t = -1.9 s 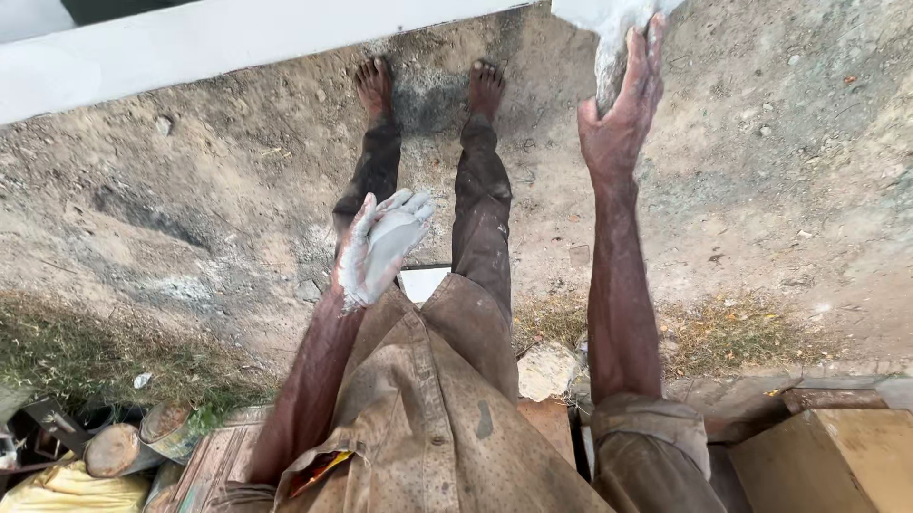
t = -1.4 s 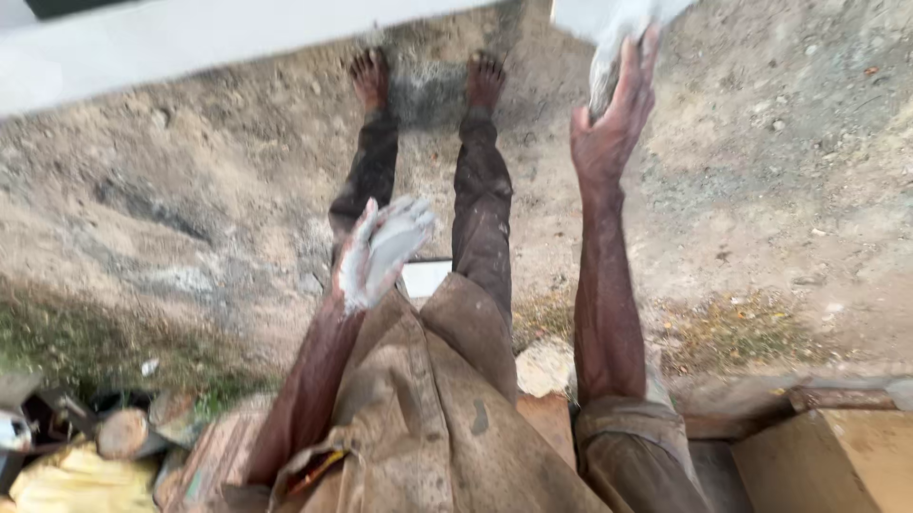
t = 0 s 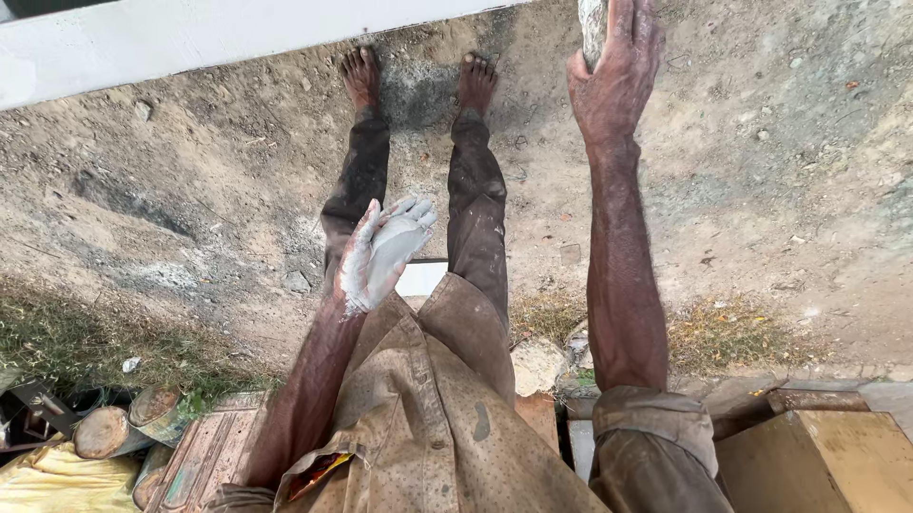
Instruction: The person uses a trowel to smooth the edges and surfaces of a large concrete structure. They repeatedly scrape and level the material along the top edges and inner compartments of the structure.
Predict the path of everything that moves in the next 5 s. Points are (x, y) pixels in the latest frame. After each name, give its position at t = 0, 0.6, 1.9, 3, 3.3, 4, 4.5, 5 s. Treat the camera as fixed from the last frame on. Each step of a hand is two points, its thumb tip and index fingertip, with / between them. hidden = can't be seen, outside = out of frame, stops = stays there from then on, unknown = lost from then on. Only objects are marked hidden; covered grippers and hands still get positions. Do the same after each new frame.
wide T-shaped putty scraper: (592, 17) (593, 20) (466, 205) outside (749, 77) (683, 239) outside (770, 511)
lump of pale grey putty: (395, 249) (398, 246) (452, 137) (340, 245) (420, 198) (507, 255) (535, 465) (777, 504)
left hand: (369, 203)/(413, 199) (371, 196)/(417, 192) (369, 111)/(446, 66) (272, 215)/(337, 186) (341, 143)/(423, 111) (466, 237)/(642, 102) outside/(869, 299) unknown
right hand: (587, 42)/outside (587, 66)/outside (486, 271)/(486, 221) (685, 41)/outside (692, 164)/(753, 84) (683, 323)/(687, 226) outside outside/(680, 510)

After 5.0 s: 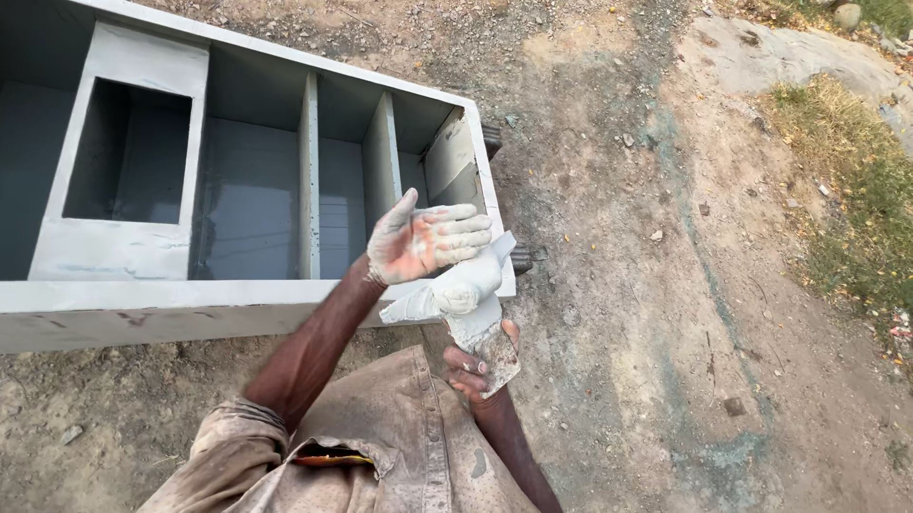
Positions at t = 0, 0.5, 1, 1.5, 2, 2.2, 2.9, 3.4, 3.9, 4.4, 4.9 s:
wide T-shaped putty scraper: (471, 313) (501, 289) (507, 313) (492, 339) (449, 324) (447, 328) (451, 338) (455, 317) (457, 341) (456, 318) (468, 346)
lump of pale grey putty: (458, 292) (477, 272) (452, 290) (412, 324) (388, 448) (386, 457) (397, 444) (400, 436) (404, 430) (400, 432) (407, 423)
left hand: (413, 183)/(479, 211) (426, 255)/(479, 248) (416, 260)/(449, 248) (389, 286)/(418, 293) (374, 409)/(396, 422) (370, 420)/(392, 433) (381, 408)/(405, 420) (382, 402)/(405, 413) (387, 396)/(411, 407) (383, 398)/(405, 409) (392, 388)/(414, 399)
right hand: (509, 326)/(449, 322) (507, 327)/(509, 280) (522, 353)/(511, 300) (506, 355)/(488, 337) (448, 348)/(459, 315) (445, 347)/(459, 316) (454, 364)/(457, 333) (460, 341)/(464, 306) (463, 366)/(464, 331) (458, 339)/(465, 306) (469, 370)/(472, 336)

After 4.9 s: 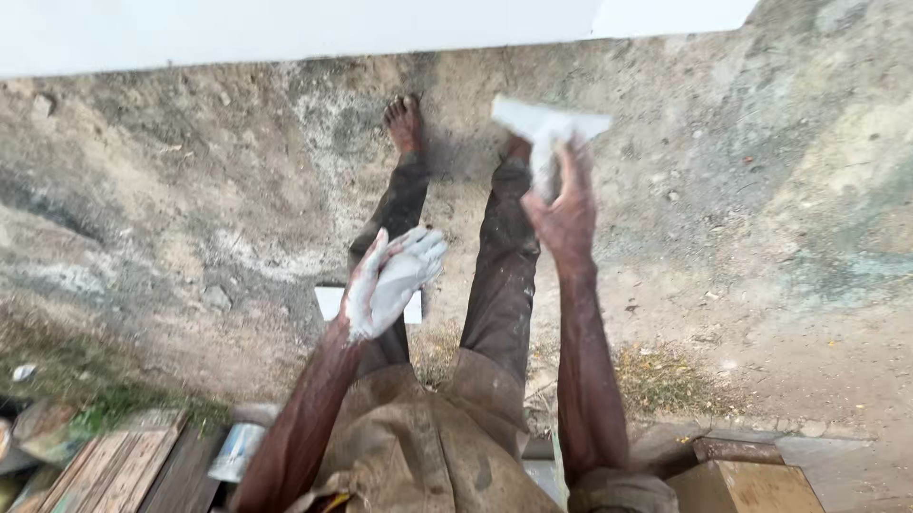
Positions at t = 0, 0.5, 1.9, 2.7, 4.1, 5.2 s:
wide T-shaped putty scraper: (548, 137) (569, 88) (594, 62) (587, 67) (657, 66) (650, 72)
lump of pale grey putty: (398, 284) (404, 285) (415, 282) (415, 279) (437, 279) (446, 273)
left hand: (378, 226)/(424, 224) (388, 232)/(429, 232) (399, 229)/(438, 226) (396, 225)/(436, 224) (426, 226)/(461, 230) (436, 218)/(472, 222)
right hand: (534, 184)/(564, 120) (553, 131)/(584, 70) (585, 100)/(636, 28) (583, 102)/(628, 21) (632, 103)/(692, 50) (623, 108)/(688, 49)

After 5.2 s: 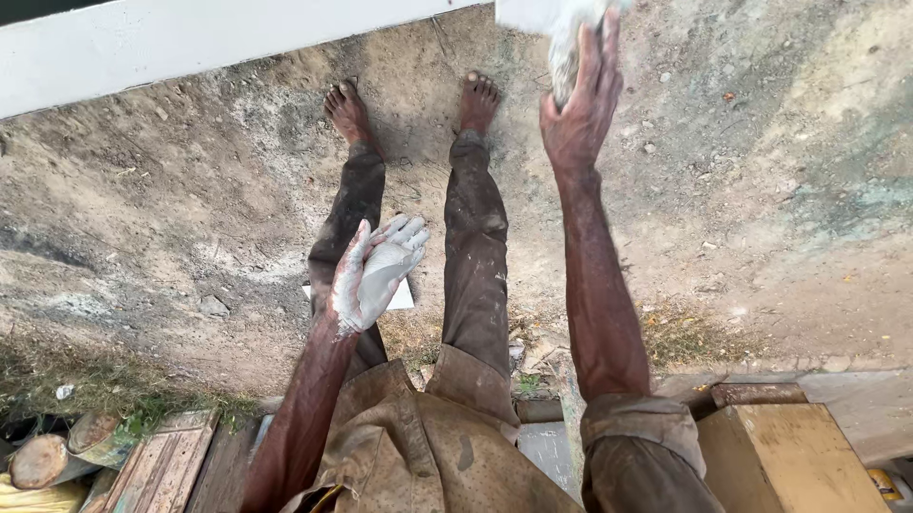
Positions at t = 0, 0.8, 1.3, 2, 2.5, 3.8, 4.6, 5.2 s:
wide T-shaped putty scraper: (568, 26) (565, 8) (567, 25) (549, 28) (577, 195) (456, 28) (628, 252) outside
lump of pale grey putty: (384, 275) (382, 274) (388, 271) (387, 270) (403, 201) (346, 284) (421, 270) (682, 433)
left hand: (359, 221)/(408, 217) (357, 220)/(404, 216) (364, 217)/(414, 211) (360, 216)/(408, 211) (354, 137)/(429, 124) (283, 250)/(342, 215) (312, 208)/(447, 160) (818, 404)/outside
right hand: (551, 70)/outside (551, 32)/outside (553, 84)/(597, 10) (541, 62)/outside (596, 261)/(560, 216) (515, 72)/(471, 3) (634, 306)/(618, 254) outside/(712, 490)

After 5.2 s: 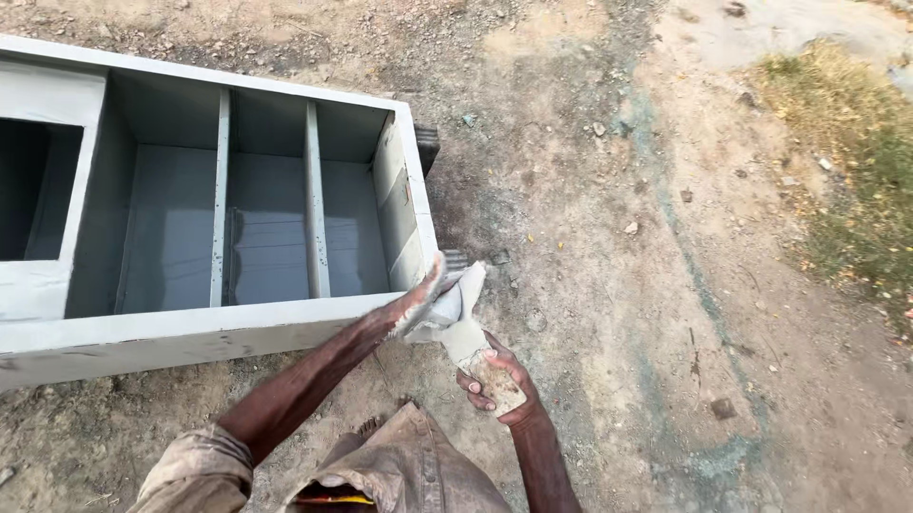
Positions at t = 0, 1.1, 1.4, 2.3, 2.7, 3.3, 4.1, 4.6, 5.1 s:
wide T-shaped putty scraper: (465, 336) (605, 320) (581, 289) (707, 202) (694, 229) (692, 258) (569, 43) outside outside
lump of pale grey putty: (442, 309) (607, 290) (570, 273) (633, 158) (598, 133) (559, 125) (504, 39) (474, 10) outside
left hand: (439, 270)/(475, 279) (484, 224)/(524, 231) (535, 244)/(583, 247) (612, 119)/(657, 127) (580, 100)/(600, 108) (531, 105)/(553, 100) (478, 18)/(486, 20) outside/(444, 1) outside
right hand: (493, 352)/(463, 333) (610, 355)/(579, 322) (584, 345)/(594, 292) (714, 225)/(696, 207) (697, 227)/(689, 227) (686, 246)/(681, 254) (580, 42)/(569, 53) outside outside

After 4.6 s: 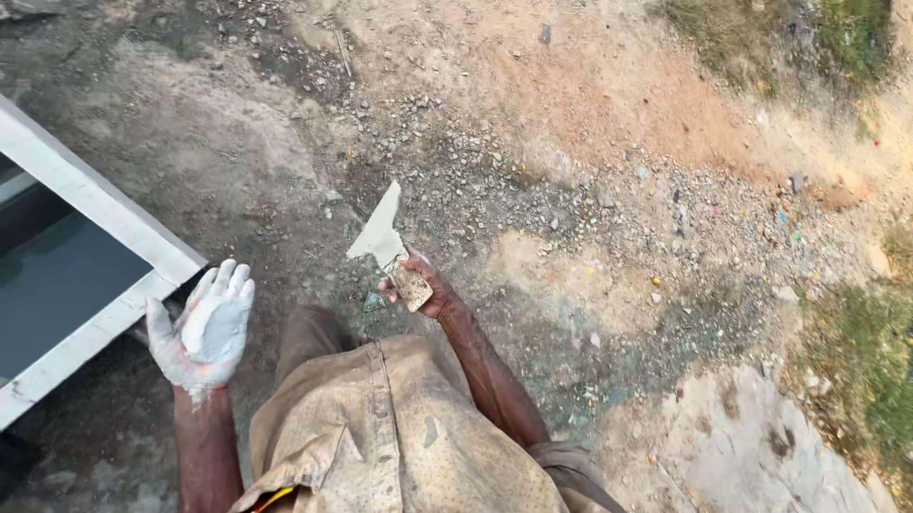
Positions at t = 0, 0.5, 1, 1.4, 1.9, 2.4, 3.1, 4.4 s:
wide T-shaped putty scraper: (387, 244) (255, 118) (101, 85) (53, 76) (72, 251) (160, 220) (98, 266) (92, 247)
lump of pale grey putty: (217, 328) (195, 165) (62, 108) (29, 103) (89, 273) (208, 284) (255, 213) (247, 157)
left hand: (142, 297)/(218, 262) (108, 137)/(179, 117) outside/(3, 81) outside (181, 350)/(100, 332) (250, 316)/(196, 320) (273, 245)/(248, 244) (271, 188)/(245, 185)
right hand: (404, 261)/(389, 241) (289, 123)/(262, 119) (109, 20)/(103, 87) (26, 9)/(75, 65) (122, 198)/(74, 251) (158, 181)/(148, 236) (79, 223)/(85, 277) (59, 210)/(97, 259)

